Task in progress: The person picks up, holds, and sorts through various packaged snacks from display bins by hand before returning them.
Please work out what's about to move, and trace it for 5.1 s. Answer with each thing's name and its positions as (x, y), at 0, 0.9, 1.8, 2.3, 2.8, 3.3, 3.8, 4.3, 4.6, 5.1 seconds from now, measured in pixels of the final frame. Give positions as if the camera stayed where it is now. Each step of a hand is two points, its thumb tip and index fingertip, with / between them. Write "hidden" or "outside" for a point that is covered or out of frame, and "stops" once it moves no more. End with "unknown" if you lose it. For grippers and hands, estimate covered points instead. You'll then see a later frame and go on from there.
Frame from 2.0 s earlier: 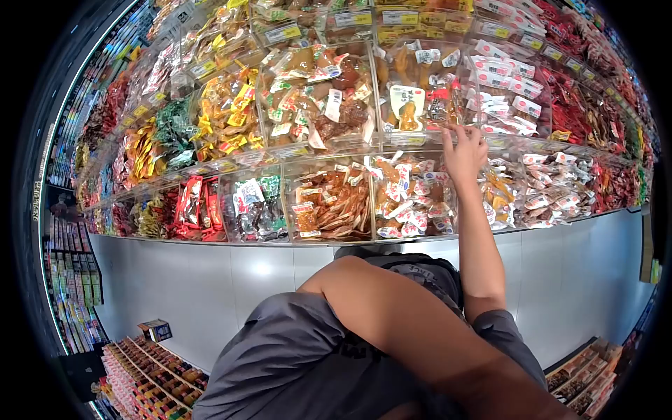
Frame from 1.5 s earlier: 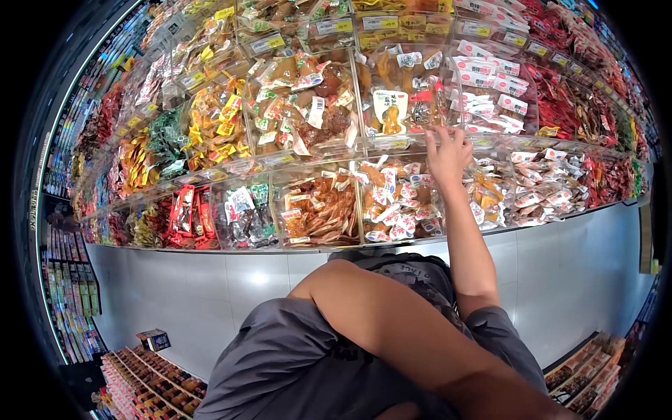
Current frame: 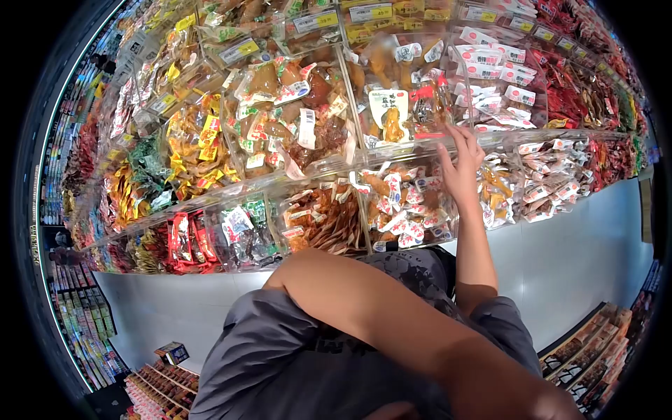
dark brown meat packet with red and white label: hidden hidden hidden hidden hidden hidden (341, 202) (336, 205) (323, 210) (318, 224)
right hand: (442, 145)/(446, 128) (344, 228)/(327, 219) (304, 230)/(290, 213) (309, 233)/(292, 214) (311, 242)/(296, 229) (316, 249)/(299, 229) (328, 217)/(326, 202) (324, 219)/(323, 212) (312, 220)/(313, 216) (316, 190)/(314, 215)

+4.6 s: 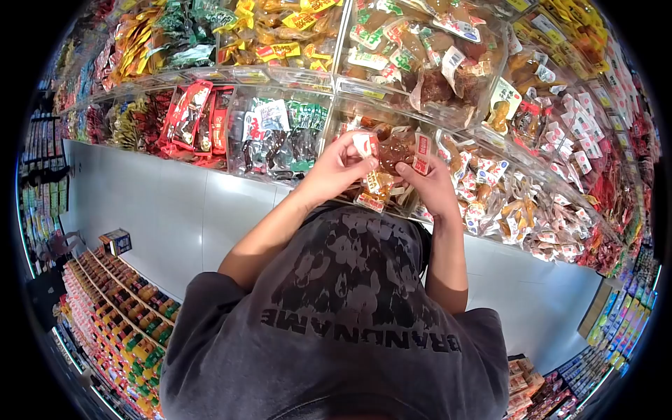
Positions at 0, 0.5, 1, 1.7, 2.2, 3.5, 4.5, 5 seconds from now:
dark brown meat packet with red and white label: (395, 151) (394, 165) (395, 164) (391, 150) (532, 79) (472, 78) stops
small stack of orange snack packets: hidden hidden hidden hidden hidden (368, 135) (364, 145) (374, 150)
left hand: (372, 161)/(375, 139) (368, 168)/(376, 150) (366, 170)/(374, 148) (359, 153)/(368, 141) (355, 155)/(363, 148) (368, 192)/(372, 159) (339, 147)/(345, 153) (332, 145)/(337, 152)
right hand: (401, 160)/(398, 155) (433, 134)/(406, 155) (436, 138)/(407, 159) (419, 150)/(407, 149) (536, 100)/(544, 86) (415, 156)/(406, 138) (399, 153)/(395, 142) (417, 143)/(412, 131)

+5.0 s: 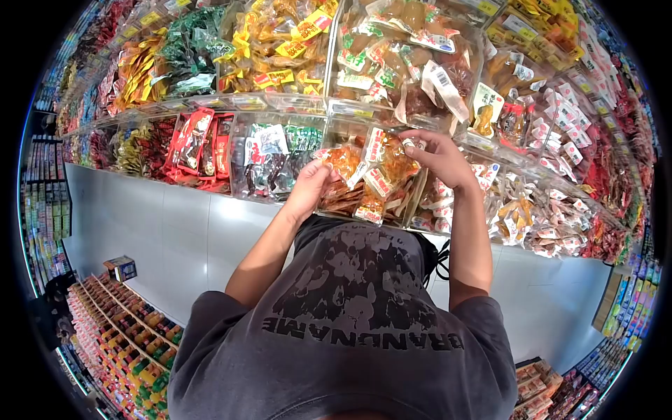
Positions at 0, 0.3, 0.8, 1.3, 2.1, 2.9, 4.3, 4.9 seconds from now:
small stack of orange snack packets: (368, 165) (368, 169) (362, 176) (360, 175) (365, 186) (372, 199) (365, 205) (329, 213)
left hand: (328, 164)/(333, 170) (331, 167)/(335, 175) (349, 167)/(342, 146) (343, 168)/(341, 152) (345, 173)/(356, 158) (339, 158)/(368, 164) (327, 189)/(348, 193) (338, 228)/(345, 219)
right hand: (406, 154)/(401, 144) (397, 159)/(393, 146) (382, 172)/(376, 144) (401, 178)/(398, 166) (394, 176)/(397, 171) (392, 189)/(397, 185) (385, 184)/(384, 180) (327, 205)/(333, 191)

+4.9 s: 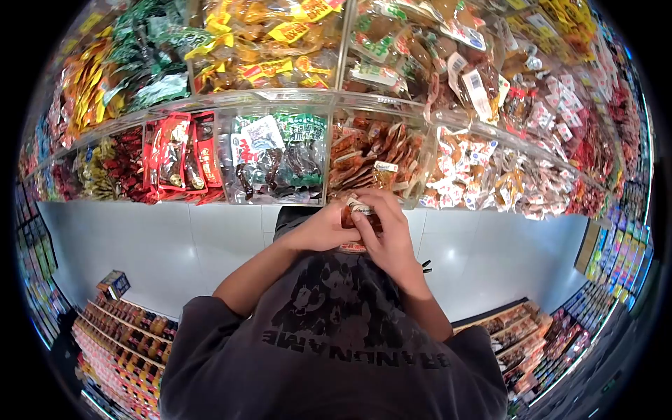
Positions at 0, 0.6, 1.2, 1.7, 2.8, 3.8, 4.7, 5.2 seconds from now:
small stack of orange snack packets: (359, 224) (352, 249) (354, 253) (347, 258) (323, 188) (331, 176) (349, 181) (341, 186)
orange snack packet with white ends: hidden hidden hidden hidden hidden (376, 147) (356, 176) (343, 183)
left hand: (366, 233)/(371, 222) (338, 244)/(359, 234) (360, 265)/(367, 252) (351, 254)/(362, 228) (325, 182)/(329, 140) (336, 166)/(336, 131) (325, 146)/(361, 150) (352, 180)/(360, 141)
right hand: (357, 215)/(362, 202) (351, 238)/(358, 226) (352, 245)/(353, 221) (345, 239)/(345, 229) (348, 153)/(349, 135) (396, 134)/(385, 138) (367, 165)/(366, 152) (352, 181)/(364, 170)

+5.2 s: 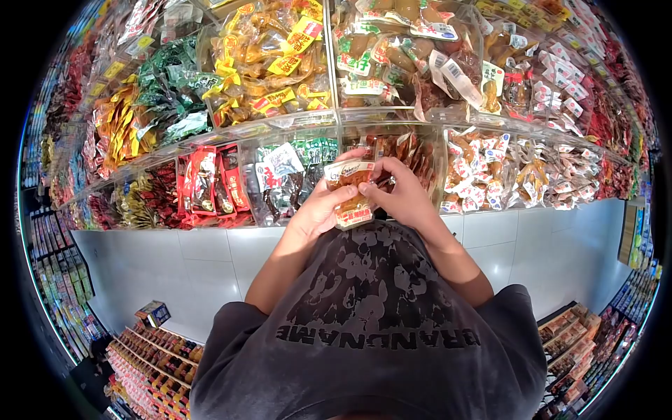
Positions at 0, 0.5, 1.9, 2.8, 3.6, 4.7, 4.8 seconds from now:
small stack of orange snack packets: (350, 194) (339, 202) (292, 191) (288, 200) (304, 197) (301, 191) (301, 192)
orange snack packet with white ends: (352, 191) (339, 202) hidden hidden hidden hidden hidden
left hand: (354, 184)/(362, 151) (343, 199)/(359, 159) (283, 188)/(291, 150) (281, 197)/(287, 157) (299, 198)/(300, 155) (295, 189)/(299, 147) (295, 190)/(299, 148)
right hand: (361, 189)/(372, 178) (347, 201)/(357, 173) (383, 193)/(356, 178) (382, 200)/(353, 184) (379, 203)/(357, 184) (383, 198)/(352, 180) (383, 197)/(354, 180)

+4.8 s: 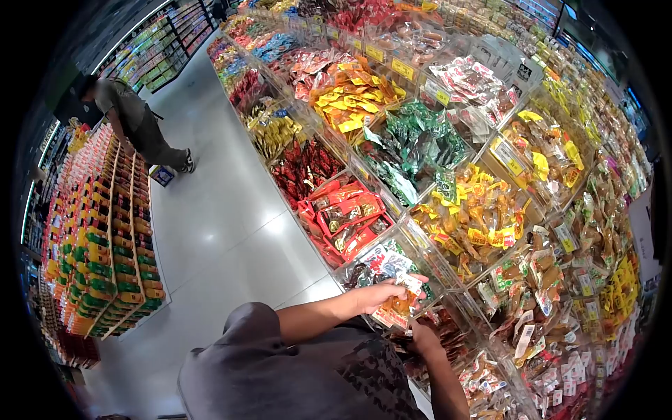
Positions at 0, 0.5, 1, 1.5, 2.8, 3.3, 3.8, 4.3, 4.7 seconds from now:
small stack of orange snack packets: (400, 302) (402, 304) (398, 299) (404, 302) (401, 327) (422, 337) (430, 338) (439, 340) (435, 324)
large bunch of orange-brown snack packets: hidden hidden hidden (423, 339) (471, 350) (487, 367) (499, 407) (484, 390) (451, 351)
left hand: (402, 299)/(427, 281) (408, 301)/(432, 283) (404, 296)/(427, 279) (409, 299)/(431, 282) (404, 319)/(415, 295) (427, 331)/(440, 310) (439, 331)/(451, 316) (447, 334)/(459, 326) (439, 334)/(450, 317)
right hand: (410, 347)/(409, 320) (402, 344)/(406, 324) (413, 344)/(414, 321) (429, 346)/(433, 322) (461, 354)/(477, 338) (473, 370)/(495, 358) (499, 419)/(508, 407) (478, 404)/(483, 394) (452, 363)/(466, 354)

